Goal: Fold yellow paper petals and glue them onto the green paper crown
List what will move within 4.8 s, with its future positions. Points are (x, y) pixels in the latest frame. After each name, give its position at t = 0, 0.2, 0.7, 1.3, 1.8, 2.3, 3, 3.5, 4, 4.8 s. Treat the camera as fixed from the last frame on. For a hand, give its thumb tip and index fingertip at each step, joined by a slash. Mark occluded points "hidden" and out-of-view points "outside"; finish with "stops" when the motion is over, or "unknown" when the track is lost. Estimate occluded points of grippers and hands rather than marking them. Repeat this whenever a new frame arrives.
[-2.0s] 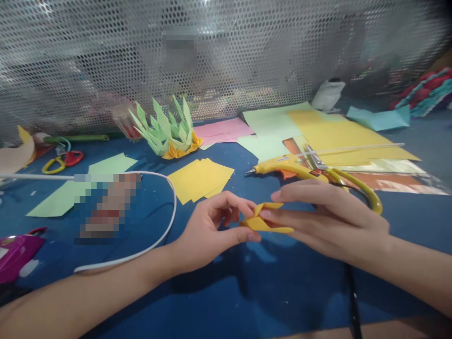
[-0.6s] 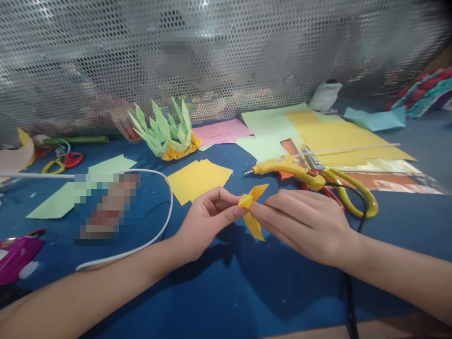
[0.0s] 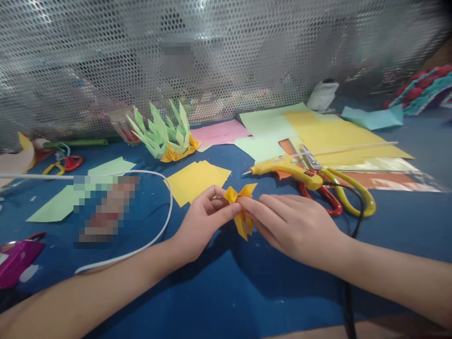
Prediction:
folded yellow paper petal: (241, 206) (234, 206) (228, 209) (232, 214) (235, 216) (236, 216) (243, 218) (243, 225) (241, 230) (241, 201)
left hand: (240, 204)/(231, 201) (233, 199)/(230, 197) (235, 206)/(231, 197) (247, 213)/(234, 209) (247, 210)/(237, 211) (245, 211)/(238, 211) (240, 202)/(236, 217) (241, 204)/(232, 226) (242, 209)/(236, 229) (240, 196)/(241, 198)
right hand: (254, 213)/(242, 204) (254, 215)/(236, 202) (252, 208)/(249, 203) (240, 217)/(245, 221) (244, 211)/(249, 220) (241, 209)/(251, 217) (249, 206)/(258, 216) (245, 213)/(251, 230) (240, 218)/(245, 237) (243, 203)/(245, 209)

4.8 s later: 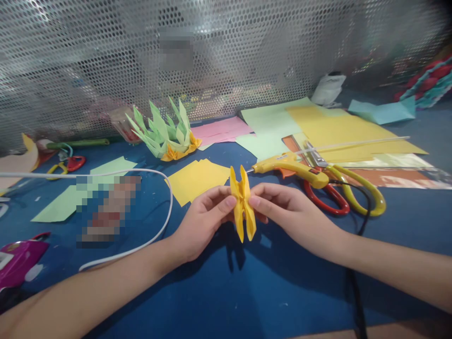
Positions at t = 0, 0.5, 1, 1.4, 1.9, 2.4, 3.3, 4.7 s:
folded yellow paper petal: (242, 202) (247, 213) (252, 228) (247, 225) (239, 207) (242, 206) (244, 209) (241, 206)
left hand: (241, 197)/(242, 199) (248, 213)/(235, 213) (258, 234)/(248, 220) (253, 226)/(248, 219) (246, 209)/(244, 207) (246, 209)/(242, 202) (254, 218)/(252, 214) (250, 210)/(245, 213)
right hand: (244, 204)/(246, 210) (251, 210)/(247, 213) (248, 230)/(249, 220) (245, 221)/(253, 218) (257, 215)/(253, 216) (256, 211)/(250, 213) (263, 215)/(254, 216) (250, 210)/(244, 184)

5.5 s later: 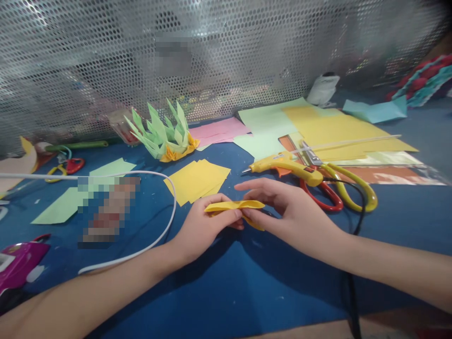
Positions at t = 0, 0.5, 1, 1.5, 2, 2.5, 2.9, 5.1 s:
folded yellow paper petal: (237, 207) (234, 204) (238, 208) (238, 209) (238, 204) (236, 205) (235, 207) (231, 154)
left hand: (244, 211)/(241, 216) (242, 207)/(241, 208) (248, 216)/(241, 200) (249, 221)/(241, 204) (244, 210)/(239, 194) (245, 211)/(237, 203) (246, 213)/(234, 205) (230, 151)/(227, 148)
right hand: (245, 211)/(236, 192) (244, 206)/(234, 199) (245, 209)/(244, 207) (245, 210)/(243, 209) (244, 204)/(243, 200) (244, 205)/(242, 204) (249, 206)/(245, 207) unknown

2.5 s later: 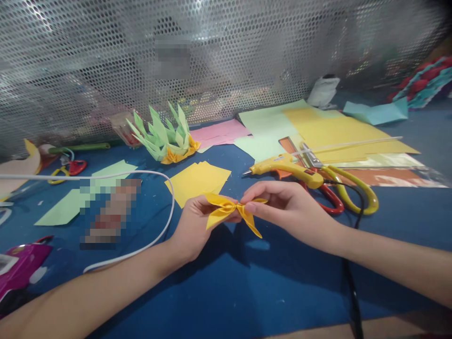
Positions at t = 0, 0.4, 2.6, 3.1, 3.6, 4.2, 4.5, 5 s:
folded yellow paper petal: (237, 208) (236, 210) (231, 156) (201, 191) (205, 226) (216, 276) (217, 256) (214, 241)
yellow hot glue gun: (282, 167) (282, 167) (282, 167) (282, 167) (280, 163) (273, 156) (274, 175) (272, 187)
left hand: (245, 214)/(237, 206) (246, 216)/(235, 208) (231, 154)/(228, 151) (203, 187)/(207, 179) (204, 232)/(202, 219) (202, 282)/(212, 287) (205, 263)/(218, 276) (205, 247)/(212, 248)

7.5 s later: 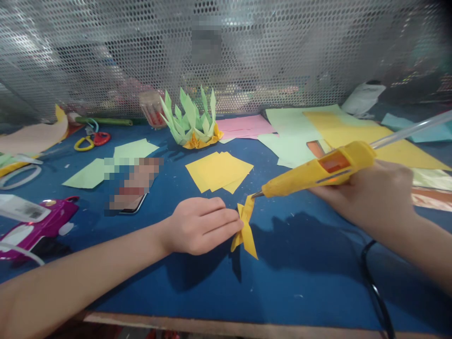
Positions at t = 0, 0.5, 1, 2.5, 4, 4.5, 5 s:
yellow hot glue gun: (322, 170) (324, 167) (325, 168) (318, 185) (317, 190) (314, 203) (317, 206)
right hand: (304, 177)/(325, 180) (307, 175)/(336, 181) (307, 176)/(338, 180) (302, 181)/(317, 175) (303, 171)/(323, 186) (302, 183)/(312, 192) (298, 187)/(314, 193)

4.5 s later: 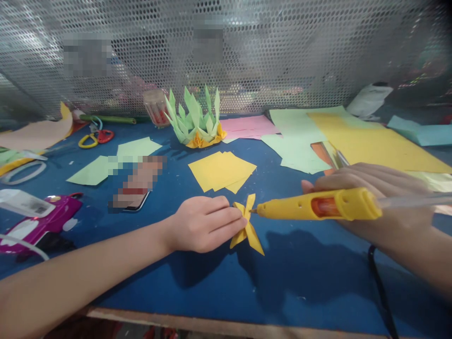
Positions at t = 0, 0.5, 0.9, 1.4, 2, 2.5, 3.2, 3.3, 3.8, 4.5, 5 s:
folded yellow paper petal: (247, 224) (247, 224) (247, 227) (248, 227) (250, 225) (256, 226) (259, 225) stops
yellow hot glue gun: (320, 205) (323, 208) (322, 194) (311, 164) (309, 174) stops
left hand: (239, 226)/(245, 223) (239, 226)/(245, 223) (241, 229)/(244, 228) (239, 229)/(244, 229) (242, 227)/(246, 226) (244, 231)/(249, 228) (251, 230)/(256, 228) (251, 232)/(256, 227) (253, 225)/(255, 229) stops
right hand: (308, 185)/(318, 194) (304, 189)/(320, 195) (303, 176)/(327, 189) (302, 174)/(328, 175) (274, 201)/(273, 197) (259, 225)/(263, 219) (260, 215)/(262, 206) (260, 216)/(262, 206) (260, 225)/(265, 210) (265, 211)/(263, 209) (269, 205)/(264, 211)

